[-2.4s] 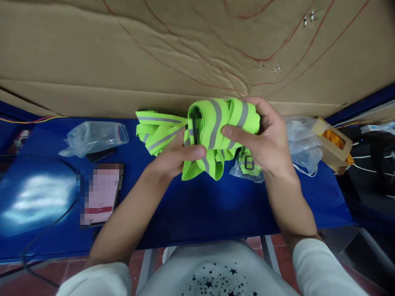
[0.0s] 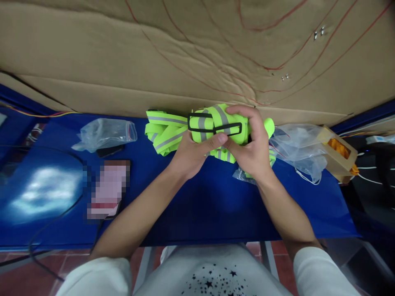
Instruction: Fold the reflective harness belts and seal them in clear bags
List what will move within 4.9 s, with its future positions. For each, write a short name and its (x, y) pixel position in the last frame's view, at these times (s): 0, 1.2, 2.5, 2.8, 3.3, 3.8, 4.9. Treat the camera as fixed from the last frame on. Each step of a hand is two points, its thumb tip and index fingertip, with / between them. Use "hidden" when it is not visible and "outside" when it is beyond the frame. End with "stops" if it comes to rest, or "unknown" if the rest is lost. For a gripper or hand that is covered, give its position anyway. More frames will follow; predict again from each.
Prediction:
neon green reflective harness belt: (219, 129) (221, 174) (220, 186) (223, 184) (223, 187) (225, 191) (217, 187)
clear zip bag: (106, 134) hidden (184, 190) (204, 190) (210, 194) (203, 193) (191, 186)
right hand: (218, 136)/(226, 112) (221, 175)/(227, 160) (222, 180)/(218, 171) (227, 177)/(221, 169) (221, 191)/(218, 177) (221, 194)/(219, 177) (218, 193)/(215, 172)

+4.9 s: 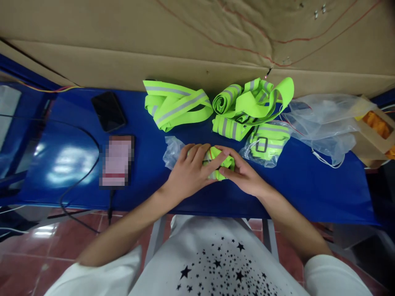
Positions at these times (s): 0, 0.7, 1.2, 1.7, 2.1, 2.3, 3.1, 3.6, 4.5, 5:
neon green reflective harness belt: (218, 163) (215, 161) (190, 172) (199, 170) (207, 168) (204, 171) (202, 163) (204, 164) (202, 171) (200, 174)
clear zip bag: (184, 156) (190, 165) (190, 169) (199, 167) (206, 165) (202, 167) (201, 159) (204, 160) (201, 167) (199, 169)
left hand: (218, 172)/(229, 150) (220, 174)/(236, 152) (224, 170)/(251, 161) (238, 194)/(252, 155) (222, 161)/(223, 149) (216, 150)/(218, 149) (202, 133)/(212, 139) (209, 140)/(211, 143) (213, 147)/(210, 148) (214, 148)/(214, 149)
right hand: (219, 169)/(217, 148) (220, 167)/(220, 156) (220, 173)/(225, 180) unknown

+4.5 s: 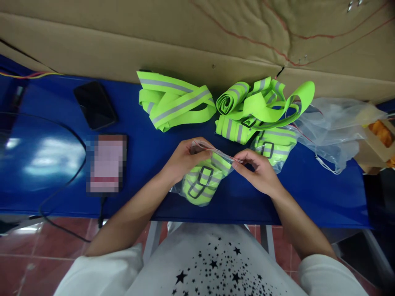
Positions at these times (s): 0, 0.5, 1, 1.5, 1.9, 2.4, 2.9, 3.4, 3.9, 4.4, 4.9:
neon green reflective harness belt: (205, 178) (203, 181) (203, 180) (204, 178) (204, 177) (205, 179) (205, 180) (208, 181) (209, 187) stops
clear zip bag: (204, 174) (201, 176) (203, 175) (203, 174) (203, 173) (204, 175) (204, 176) (207, 177) (208, 183) stops
left hand: (219, 153)/(215, 153) (219, 154)/(218, 154) (217, 152)/(219, 153) (214, 148)/(219, 153) (213, 146)/(219, 150) (216, 148)/(223, 152) (216, 149)/(223, 152) (218, 150)/(221, 155) (220, 155)/(226, 156) (220, 153)/(223, 156) (224, 159)/(224, 160)
right hand: (232, 164)/(233, 164) (228, 166)/(229, 166) (235, 170)/(232, 166) (233, 171)/(232, 166) (234, 166)/(234, 169) (232, 169)/(233, 169) (230, 169)/(229, 166) stops

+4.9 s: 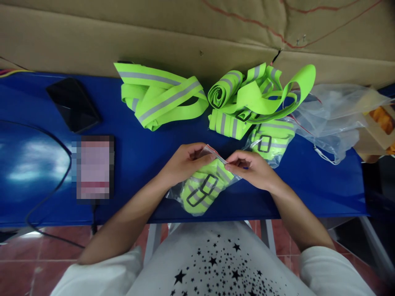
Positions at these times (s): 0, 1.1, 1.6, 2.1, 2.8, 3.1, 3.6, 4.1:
left hand: (219, 157)/(219, 157) (219, 161)/(219, 162) (210, 152)/(214, 156) (212, 152)/(214, 154) (214, 159)/(210, 159) (216, 161)/(213, 162) (219, 164)/(217, 164) (212, 154)/(214, 157)

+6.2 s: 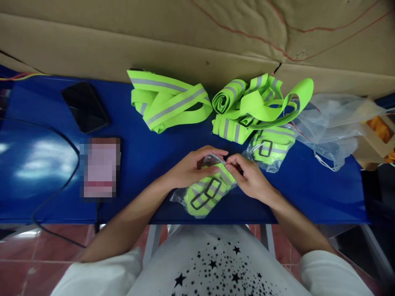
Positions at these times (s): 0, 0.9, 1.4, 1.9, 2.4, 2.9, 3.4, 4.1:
neon green reflective harness belt: (207, 190) (75, 89) (97, 114) stops
clear zip bag: (206, 187) (65, 82) (95, 111) stops
neon green reflective harness belt: (168, 101) (168, 101) (171, 101) (169, 130) (166, 147) (170, 145) (199, 152) (188, 152)
left hand: (221, 169)/(228, 155) (63, 66)/(27, 55) (186, 127)/(179, 80) (168, 121)/(173, 117) (148, 131)/(159, 116) (123, 111)/(147, 109) (214, 193)/(202, 160) (233, 204)/(234, 195)
right hand: (227, 167)/(227, 168) (235, 162)/(226, 162) (229, 165)/(223, 164) (228, 172)/(228, 145) (212, 193)/(211, 157) (228, 195)/(226, 185) (250, 195)/(240, 194) (242, 205)/(239, 192)

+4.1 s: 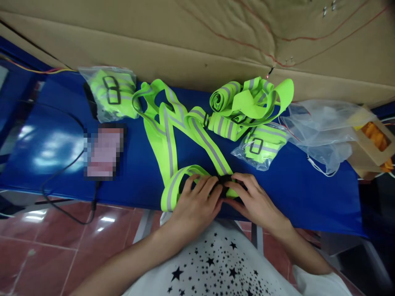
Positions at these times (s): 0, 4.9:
neon green reflective harness belt: (182, 144) (218, 182)
left hand: (219, 196)/(222, 188) (167, 165)/(179, 144)
right hand: (229, 200)/(227, 186) (297, 177)/(296, 157)

